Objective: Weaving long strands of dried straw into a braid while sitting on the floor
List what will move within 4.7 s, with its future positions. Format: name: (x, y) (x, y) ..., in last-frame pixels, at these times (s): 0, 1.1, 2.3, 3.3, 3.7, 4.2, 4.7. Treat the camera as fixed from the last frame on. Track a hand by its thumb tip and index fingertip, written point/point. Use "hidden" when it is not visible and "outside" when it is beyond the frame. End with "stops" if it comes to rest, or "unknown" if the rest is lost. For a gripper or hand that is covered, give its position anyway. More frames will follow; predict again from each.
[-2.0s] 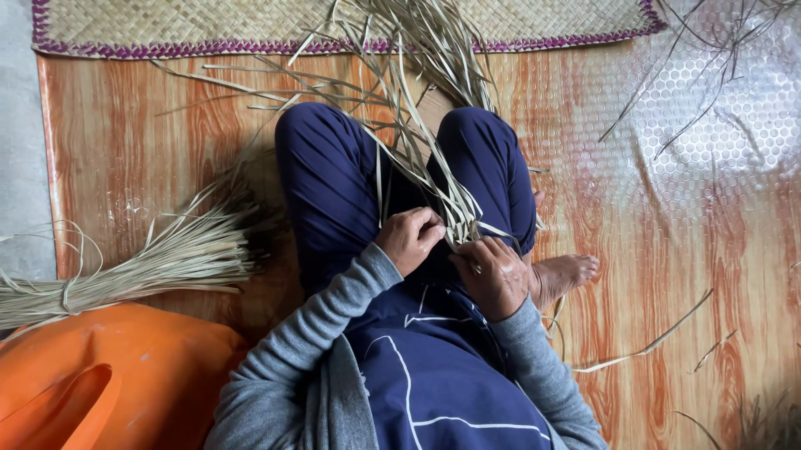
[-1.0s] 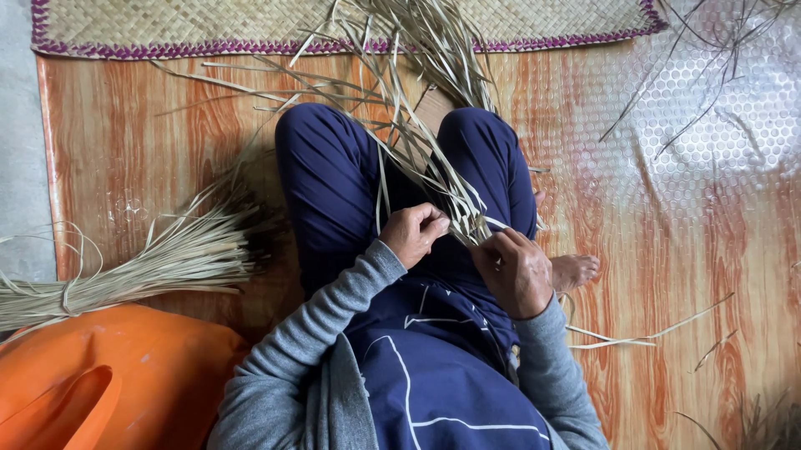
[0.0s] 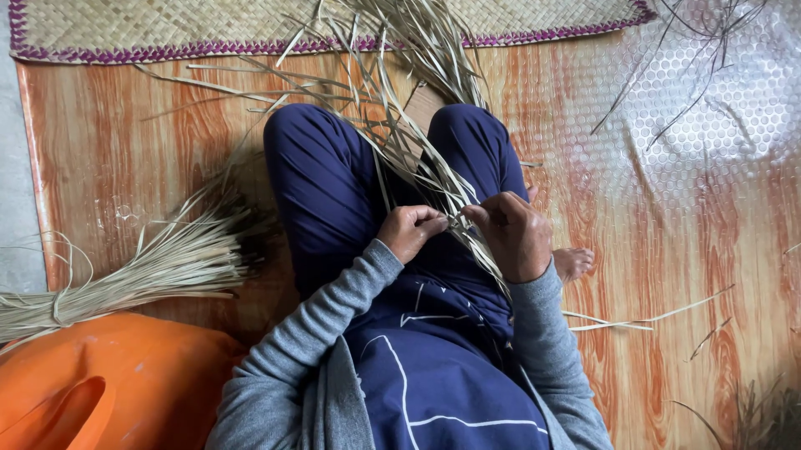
partly woven straw braid: (458, 217) (466, 230) (437, 233) (445, 230) (467, 245) (472, 241) (476, 235)
left hand: (446, 221)/(449, 220) (448, 228)/(446, 224) (364, 51)/(365, 68) (416, 213)/(419, 215) (382, 127)/(391, 134) (187, 77)/(185, 74) (257, 162)/(281, 173)
right hand: (468, 207)/(482, 212) (468, 270)/(475, 267) (449, 253)/(453, 216) (473, 254)/(469, 227) (482, 272)/(484, 237) (494, 258)/(493, 230) (497, 256)/(496, 229)

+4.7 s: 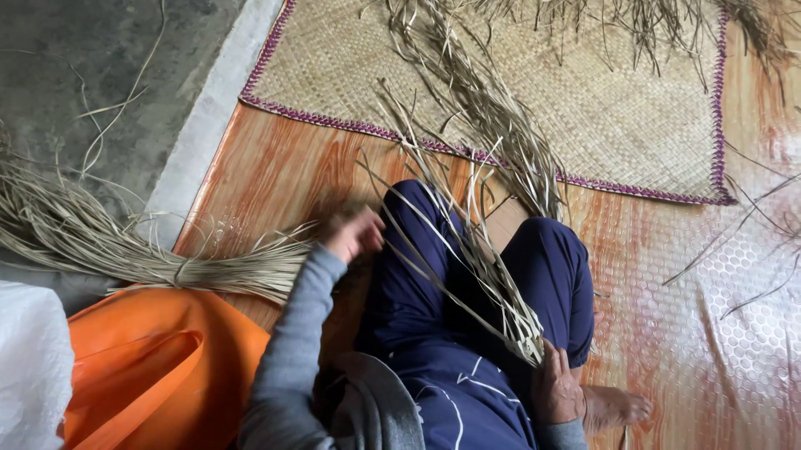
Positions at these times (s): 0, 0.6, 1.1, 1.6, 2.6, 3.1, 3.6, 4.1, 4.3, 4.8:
partly woven straw braid: (526, 337) (494, 333) (523, 363) (526, 350) (510, 293) (505, 298) (524, 299) (479, 285) (481, 282) (492, 292)
left hand: (370, 212)/(382, 226) (508, 281)/(498, 299) (400, 147)/(390, 144) (363, 125)/(336, 114) (520, 299)/(495, 293) (498, 295)/(491, 300) (486, 286)/(480, 295) (481, 286)/(476, 289) (479, 282)/(473, 285) (484, 297)/(480, 303)
right hand: (542, 365)/(546, 338) (507, 369)/(512, 333) unknown

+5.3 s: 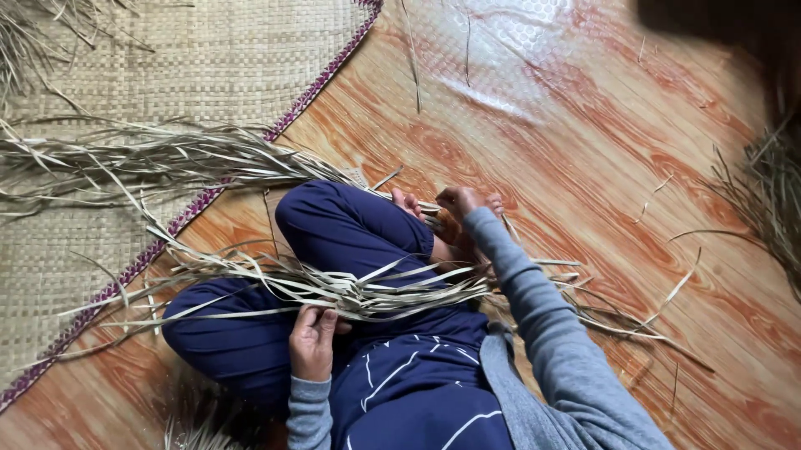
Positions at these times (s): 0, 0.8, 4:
partly woven straw braid: (335, 291) (323, 302) (323, 302)
left hand: (330, 312)/(334, 306) (311, 311)/(309, 304) unknown
right hand: (436, 202)/(439, 201) (434, 208)/(439, 204) (456, 204)/(466, 200)

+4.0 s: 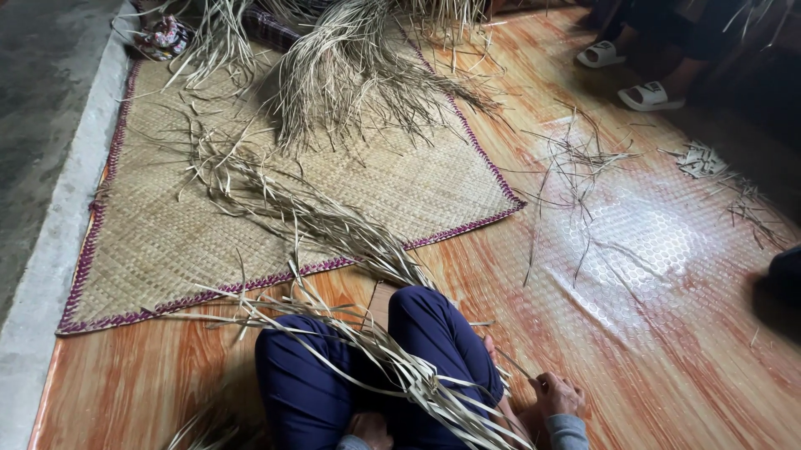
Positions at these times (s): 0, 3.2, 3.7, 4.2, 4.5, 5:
single long straw strand: (523, 370) (430, 389) (420, 383) (425, 402) (428, 412) (405, 368)
right hand: (528, 379)/(537, 381) (531, 426)/(530, 417) unknown

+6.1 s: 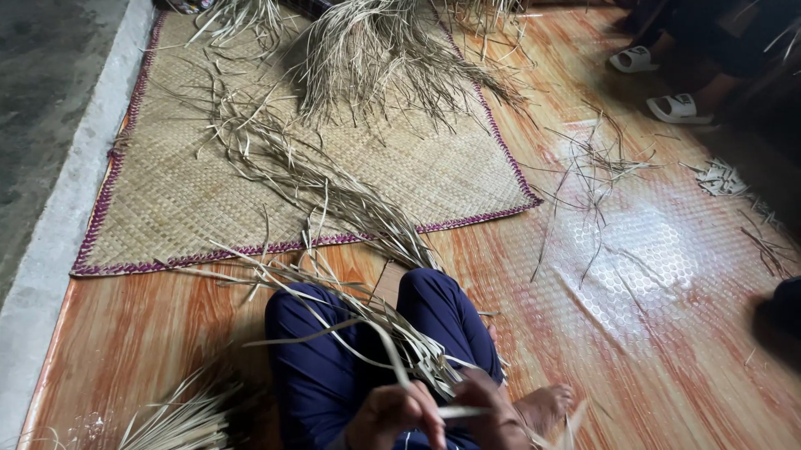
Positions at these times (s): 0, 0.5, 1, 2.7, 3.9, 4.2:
single long straw strand: (444, 411) (460, 402) (482, 434) (417, 360) (434, 380) (433, 387)
left hand: (417, 409)/(437, 422) (448, 436)/(460, 423) (402, 434)/outside (275, 353)/(268, 345) (431, 387)/(431, 379) (431, 391)/(428, 387)
right hand: (457, 391)/(466, 393) (462, 425)/(434, 411) outside (604, 352)/(602, 347) (440, 389)/(440, 390) (441, 392)/(442, 394)

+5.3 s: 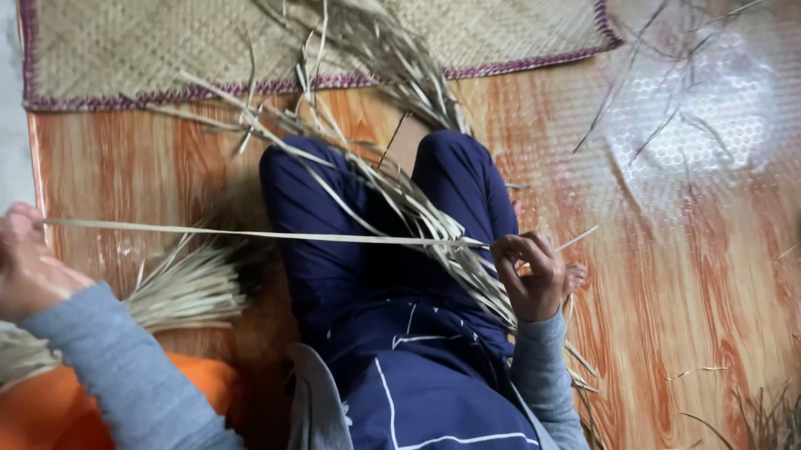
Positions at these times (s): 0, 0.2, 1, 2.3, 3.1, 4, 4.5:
single long straw strand: (319, 236) (359, 231) (387, 261) (384, 259) (382, 258) (382, 257) (386, 252)
right hand: (498, 248)/(496, 249) (473, 244)/(473, 243) (442, 243)/(445, 238) (433, 260)/(433, 260) (427, 231)/(426, 235) (435, 258)/(440, 247) (470, 304)/(478, 296)

